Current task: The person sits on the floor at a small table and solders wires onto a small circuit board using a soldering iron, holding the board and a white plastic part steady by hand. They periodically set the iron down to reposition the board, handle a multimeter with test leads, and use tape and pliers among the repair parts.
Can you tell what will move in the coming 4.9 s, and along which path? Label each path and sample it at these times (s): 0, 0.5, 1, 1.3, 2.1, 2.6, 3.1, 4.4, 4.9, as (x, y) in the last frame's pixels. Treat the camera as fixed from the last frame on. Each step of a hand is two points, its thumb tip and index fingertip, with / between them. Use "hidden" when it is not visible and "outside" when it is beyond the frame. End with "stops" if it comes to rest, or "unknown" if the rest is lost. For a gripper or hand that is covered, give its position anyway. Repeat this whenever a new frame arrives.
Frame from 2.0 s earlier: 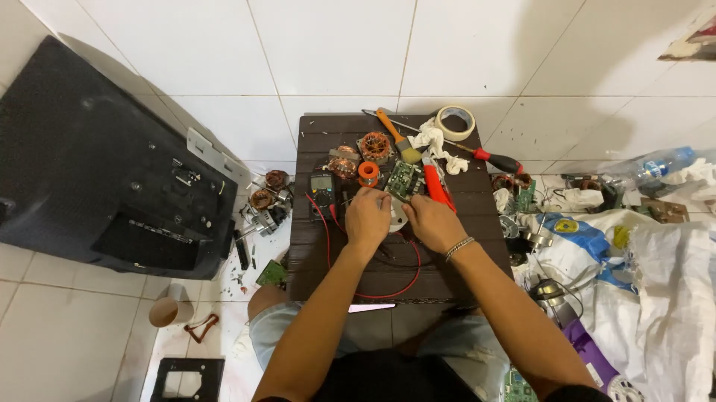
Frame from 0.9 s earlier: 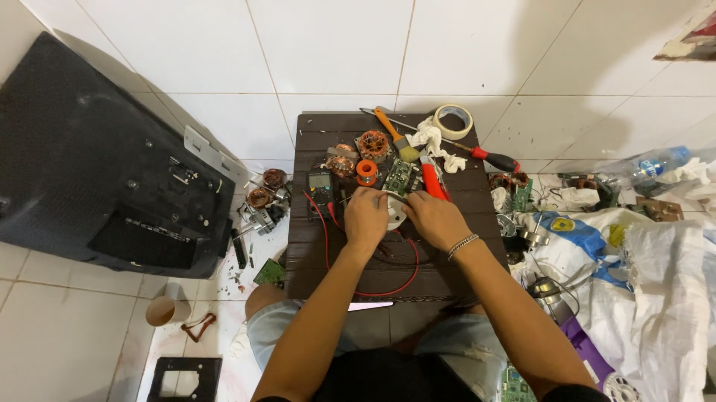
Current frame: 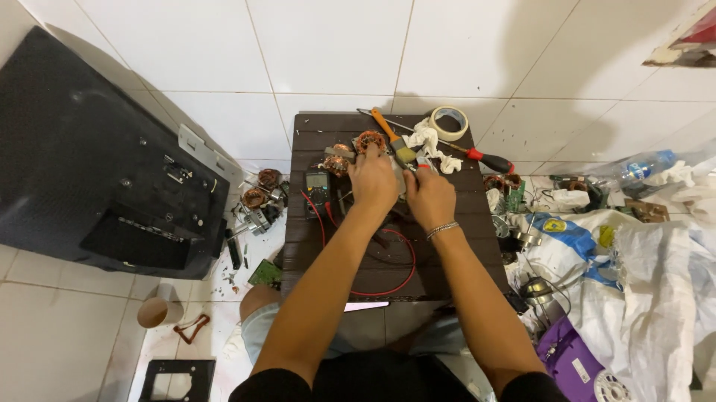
white round plastic housing: (398, 182) (382, 194) (389, 193) (394, 182) (383, 185) stops
orange soldering iron: hidden hidden hidden hidden hidden hidden hidden (509, 202) (480, 203)
left hand: (391, 177)/(386, 173) (374, 183)/(371, 188) (383, 185)/(382, 184) (390, 182)/(391, 181) (374, 193)/(374, 184) (338, 199)/(341, 193) (327, 250)/(329, 252) (317, 219)/(314, 215) (351, 172)/(362, 159)
right hand: (404, 174)/(416, 187) (439, 177)/(446, 178) (386, 196)/(388, 182) (405, 179)/(403, 172) (390, 193)/(394, 162) (539, 194)/(543, 186) (480, 266)/(474, 269) (502, 207)/(506, 195) (468, 214)/(476, 198)

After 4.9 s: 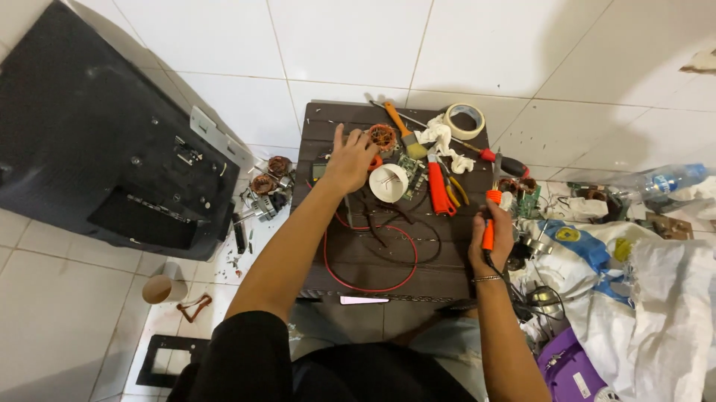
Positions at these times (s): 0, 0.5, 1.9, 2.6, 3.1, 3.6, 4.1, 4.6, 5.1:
orange solder spool: (375, 162) (377, 166) (382, 229) (377, 211) stops
orange soldering iron: (492, 205) (497, 205) (428, 197) (449, 219) stops
left hand: (362, 164)/(374, 151) (368, 171)/(374, 157) (399, 230)/(391, 220) (382, 201)/(377, 204) stops
right hand: (479, 216)/(488, 200) (485, 215)/(494, 198) (414, 202)/(419, 195) (466, 215)/(454, 216) stops

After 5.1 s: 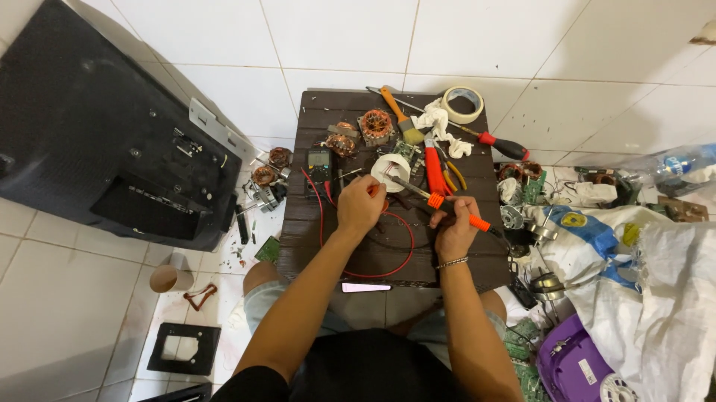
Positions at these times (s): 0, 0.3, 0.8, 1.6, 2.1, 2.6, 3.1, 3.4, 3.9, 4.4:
white round plastic housing: (390, 172) (390, 172) (390, 172) (390, 172) (384, 150) (390, 144) stops
orange solder spool: (377, 195) (377, 195) (377, 195) (364, 203) (360, 205) (358, 200) (350, 193) (356, 153) (360, 152) (366, 150)
orange soldering iron: (445, 205) (445, 205) (445, 205) (448, 173) (406, 124) (431, 140) (452, 157) (449, 156) (443, 156) (441, 156)
small green circuit board: (407, 155) (407, 155) (407, 155) (407, 155) (394, 178) (399, 167) stops
left hand: (383, 186)/(379, 190) (383, 186)/(379, 190) (383, 186)/(379, 190) (369, 192)/(366, 195) (364, 194)/(360, 196) (361, 189)/(357, 191) (367, 191)/(342, 180) (369, 146)/(354, 140) (374, 153)/(353, 136) (376, 153)/(362, 146)
right hand: (461, 200)/(449, 199) (461, 200)/(448, 201) (460, 201)/(448, 201) (434, 185)/(443, 169) (404, 144)/(399, 114) (425, 148)/(425, 135) (468, 150)/(457, 152) (461, 147)/(453, 151) (454, 148)/(447, 151) (452, 147)/(445, 150)

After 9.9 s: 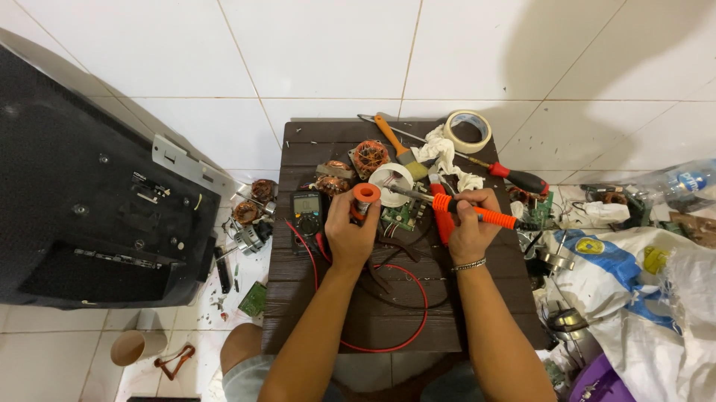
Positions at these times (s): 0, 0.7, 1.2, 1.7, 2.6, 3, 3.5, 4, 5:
orange solder spool: (365, 198) (365, 196) (376, 205) (415, 267) (405, 272) stops
orange soldering iron: (452, 205) (452, 206) (471, 200) (483, 194) (476, 196) (473, 195) (472, 197) (466, 201) (458, 201)
thin metal rod: hidden hidden hidden (346, 220) (346, 220) (352, 210) (360, 195) (368, 179) (371, 183)
left hand: (378, 200)/(362, 192) (378, 198)/(362, 191) (389, 206)/(376, 201) (417, 274)/(411, 250) (366, 248)/(364, 225) (345, 219)/(341, 218) (366, 189)/(368, 186) (366, 183)/(367, 180) (367, 184)/(351, 164)
right hand: (462, 198)/(460, 199) (461, 198)/(460, 200) (489, 197)/(482, 196) (500, 191)/(492, 190) (492, 189)/(486, 190) (489, 188)/(483, 192) (487, 191)/(478, 194) (481, 196)/(475, 197) (470, 195)/(465, 194)

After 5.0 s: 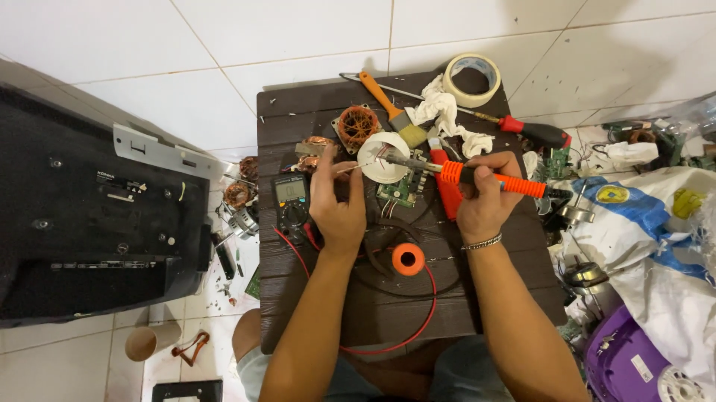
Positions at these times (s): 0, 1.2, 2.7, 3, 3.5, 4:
left hand: (354, 167)/(331, 146) (363, 170)/(363, 164) (355, 165)/(354, 161) (354, 167)/(336, 164) (353, 167)/(340, 178) (365, 168)/(358, 172)

